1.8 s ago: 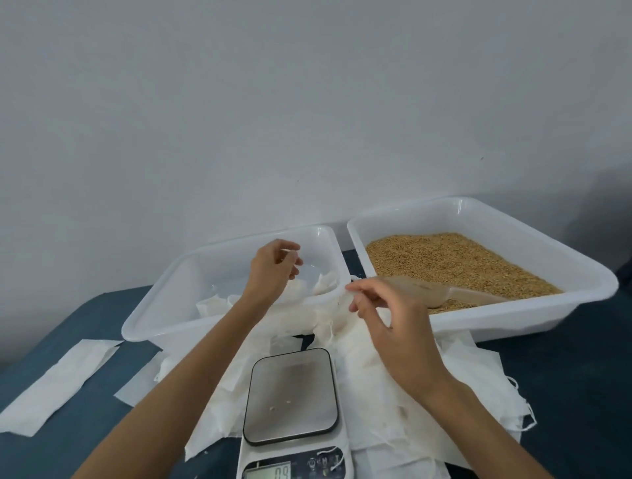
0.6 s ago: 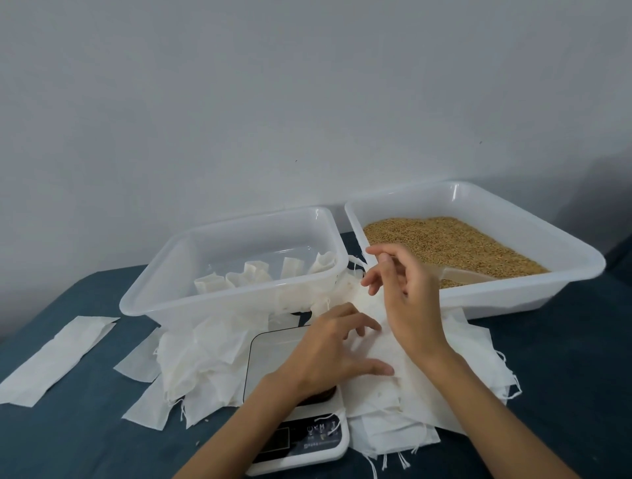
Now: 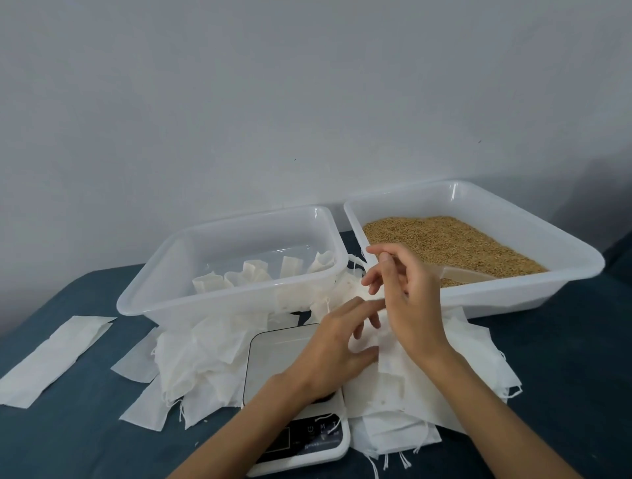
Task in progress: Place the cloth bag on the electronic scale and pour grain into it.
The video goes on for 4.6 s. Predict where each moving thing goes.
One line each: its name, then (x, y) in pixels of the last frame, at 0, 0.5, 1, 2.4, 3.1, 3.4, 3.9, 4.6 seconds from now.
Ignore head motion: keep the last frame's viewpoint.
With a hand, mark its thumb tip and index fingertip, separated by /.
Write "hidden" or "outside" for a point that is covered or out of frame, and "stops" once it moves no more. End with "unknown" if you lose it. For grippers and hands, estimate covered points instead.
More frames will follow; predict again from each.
white cloth drawstring bag: (367, 341) (343, 294) (297, 308) (310, 312) (312, 287) (305, 310) (312, 299) (309, 304)
left hand: (375, 344)/(394, 313) (325, 295)/(332, 296) (274, 293)/(271, 317) (309, 330)/(300, 330) (257, 292)/(260, 299) (291, 306)/(287, 277) (293, 322)/(295, 299) (287, 317)/(291, 296)
right hand: (384, 253)/(369, 253) (382, 257)/(367, 255) (313, 307)/(315, 280) (319, 307)/(320, 312) (345, 293)/(332, 305) (319, 299)/(335, 316) (327, 296)/(325, 301) (321, 305)/(323, 326)

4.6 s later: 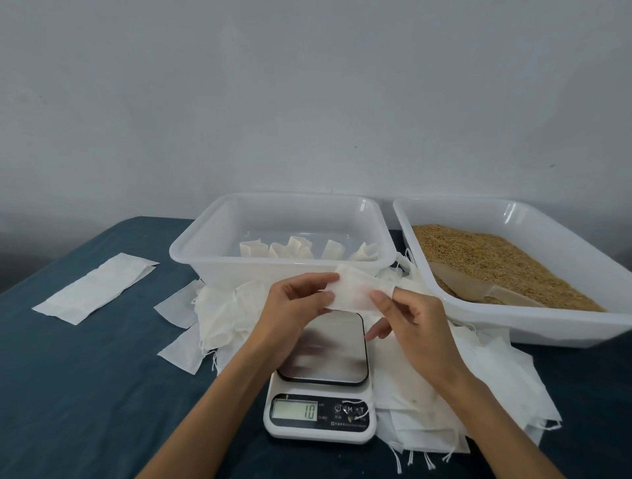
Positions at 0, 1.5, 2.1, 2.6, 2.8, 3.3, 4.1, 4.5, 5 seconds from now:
white cloth drawstring bag: (359, 289) (322, 313) (319, 313) (324, 314) (327, 312) (327, 312) (328, 320) stops
clear plastic scoop: (479, 289) (496, 267) (474, 276) (467, 246) (416, 256) (387, 267) (380, 272) stops
left hand: (334, 296)/(340, 278) (351, 316)/(345, 306) (354, 318)/(343, 308) (362, 318)/(351, 299) (356, 314)/(351, 300) (353, 311)/(347, 292) (357, 319)/(353, 298) (356, 319)/(351, 295) (356, 319)/(350, 284)
right hand: (374, 292)/(371, 313) (535, 272)/(520, 260) (494, 287)/(495, 278) (491, 265)/(486, 259) (442, 265)/(433, 254) (423, 260)/(405, 244) (423, 255)/(404, 241) stops

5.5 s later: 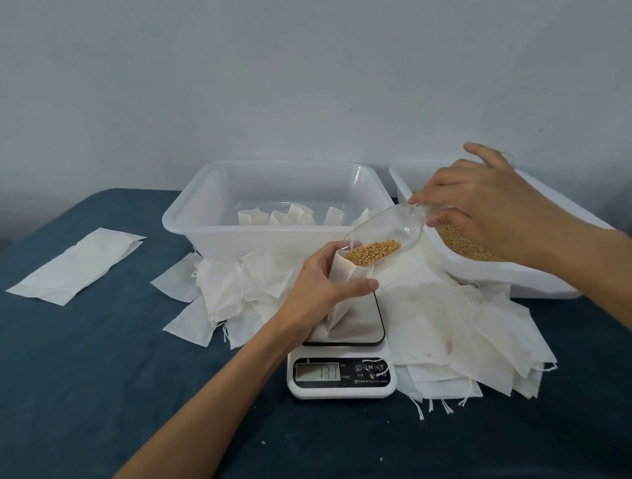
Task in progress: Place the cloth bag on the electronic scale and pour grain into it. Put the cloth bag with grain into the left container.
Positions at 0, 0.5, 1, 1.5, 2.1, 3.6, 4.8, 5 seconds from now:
white cloth drawstring bag: (344, 286) (343, 286) (343, 288) (343, 288) (342, 289) (338, 269) (351, 220) (351, 220)
clear plastic scoop: (393, 234) (393, 234) (393, 234) (392, 234) (390, 229) hidden (482, 243) (482, 243)
left hand: (375, 286)/(362, 247) (371, 283)/(361, 246) (372, 283)/(360, 244) (372, 283)/(360, 244) (373, 283)/(361, 244) (345, 241)/(356, 244) (405, 300)/(400, 291) (421, 319)/(423, 292)
right hand: (437, 218)/(418, 203) (439, 216)/(419, 202) (441, 214)/(419, 202) (435, 215)/(417, 201) (436, 206)/(415, 194) (449, 209)/(447, 204) (497, 212)/(468, 210) (496, 213)/(468, 211)

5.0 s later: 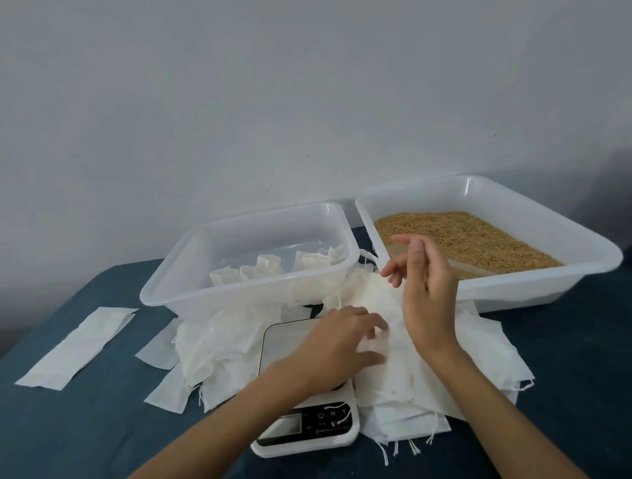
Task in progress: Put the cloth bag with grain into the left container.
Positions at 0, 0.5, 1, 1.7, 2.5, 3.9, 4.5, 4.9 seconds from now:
white cloth drawstring bag: (380, 346) (332, 294) (313, 302) (325, 300) (334, 301) (323, 298) (329, 295) (323, 299)
left hand: (385, 353)/(386, 324) (319, 282)/(328, 283) (299, 295)/(306, 284) (325, 310)/(319, 312) (321, 305)/(327, 315) (322, 317)/(318, 291) (302, 299)/(307, 288) (288, 299)/(292, 285)
right hand: (418, 241)/(395, 243) (361, 268)/(356, 257) (334, 305)/(331, 299) (324, 317)/(340, 317) (345, 302)/(330, 301) (340, 297)/(341, 284) (339, 288)/(349, 312) (334, 296)/(346, 318)

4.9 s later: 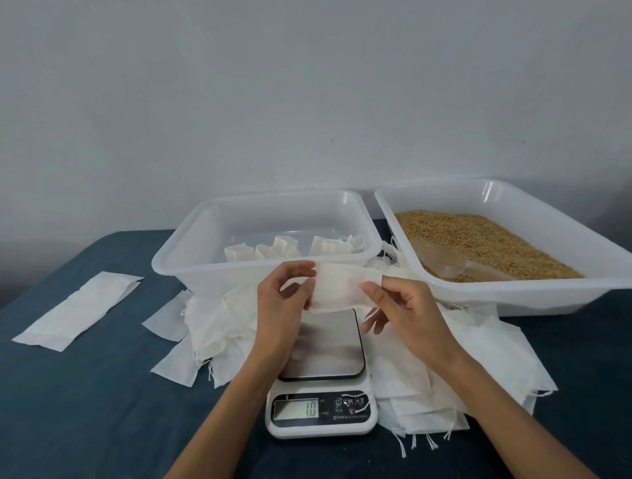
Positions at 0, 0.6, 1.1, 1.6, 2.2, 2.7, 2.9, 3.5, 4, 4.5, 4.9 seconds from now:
white cloth drawstring bag: (344, 286) (345, 299) (330, 305) (319, 305) stops
clear plastic scoop: (455, 263) (454, 262) (453, 261) (484, 235) (471, 240) (458, 229) (404, 239) (374, 255) (368, 252) stops
left hand: (310, 282)/(315, 269) (356, 313)/(357, 299) (359, 293)/(356, 283) (350, 296)/(346, 279) (345, 293)/(340, 273) (347, 296)/(342, 276) (348, 297)/(343, 280) (346, 297)/(339, 285) (346, 297)/(341, 279) stops
right hand: (364, 283)/(371, 307) (371, 202)/(355, 267) (465, 283)/(476, 271) (517, 238)/(518, 228) (494, 254)/(493, 244) (488, 249)/(480, 243) (432, 252)/(420, 242) (415, 243)/(388, 231) (409, 236)/(387, 220) (417, 236)/(392, 223) (419, 234)/(394, 222)

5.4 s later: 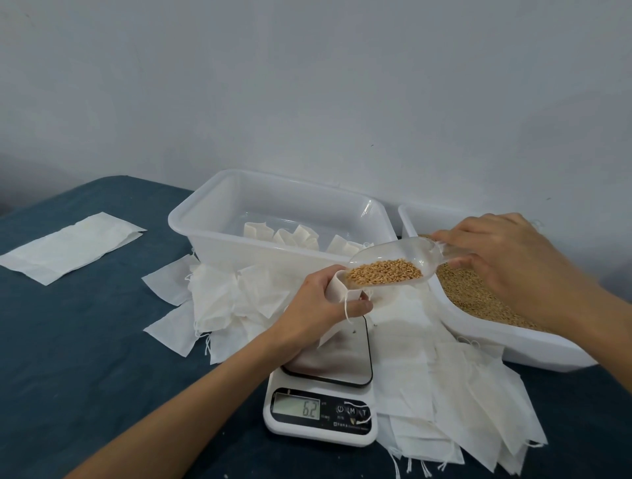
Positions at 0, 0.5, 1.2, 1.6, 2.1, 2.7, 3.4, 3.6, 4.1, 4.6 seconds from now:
left hand: (370, 304)/(367, 285) (367, 293)/(369, 278) (368, 291)/(369, 282) (367, 289)/(370, 278) (366, 288)/(370, 281) (362, 284)/(365, 285) (362, 287)/(361, 289) (361, 287)/(360, 290) (357, 274)/(362, 284) (346, 265)/(359, 275)
right hand: (459, 262)/(435, 243) (456, 262)/(434, 241) (457, 263)/(436, 241) (450, 261)/(429, 237) (448, 256)/(425, 231) (448, 258)/(427, 235) (454, 256)/(432, 234) (457, 254)/(431, 235) (450, 275)/(433, 251) (449, 284)/(435, 260)

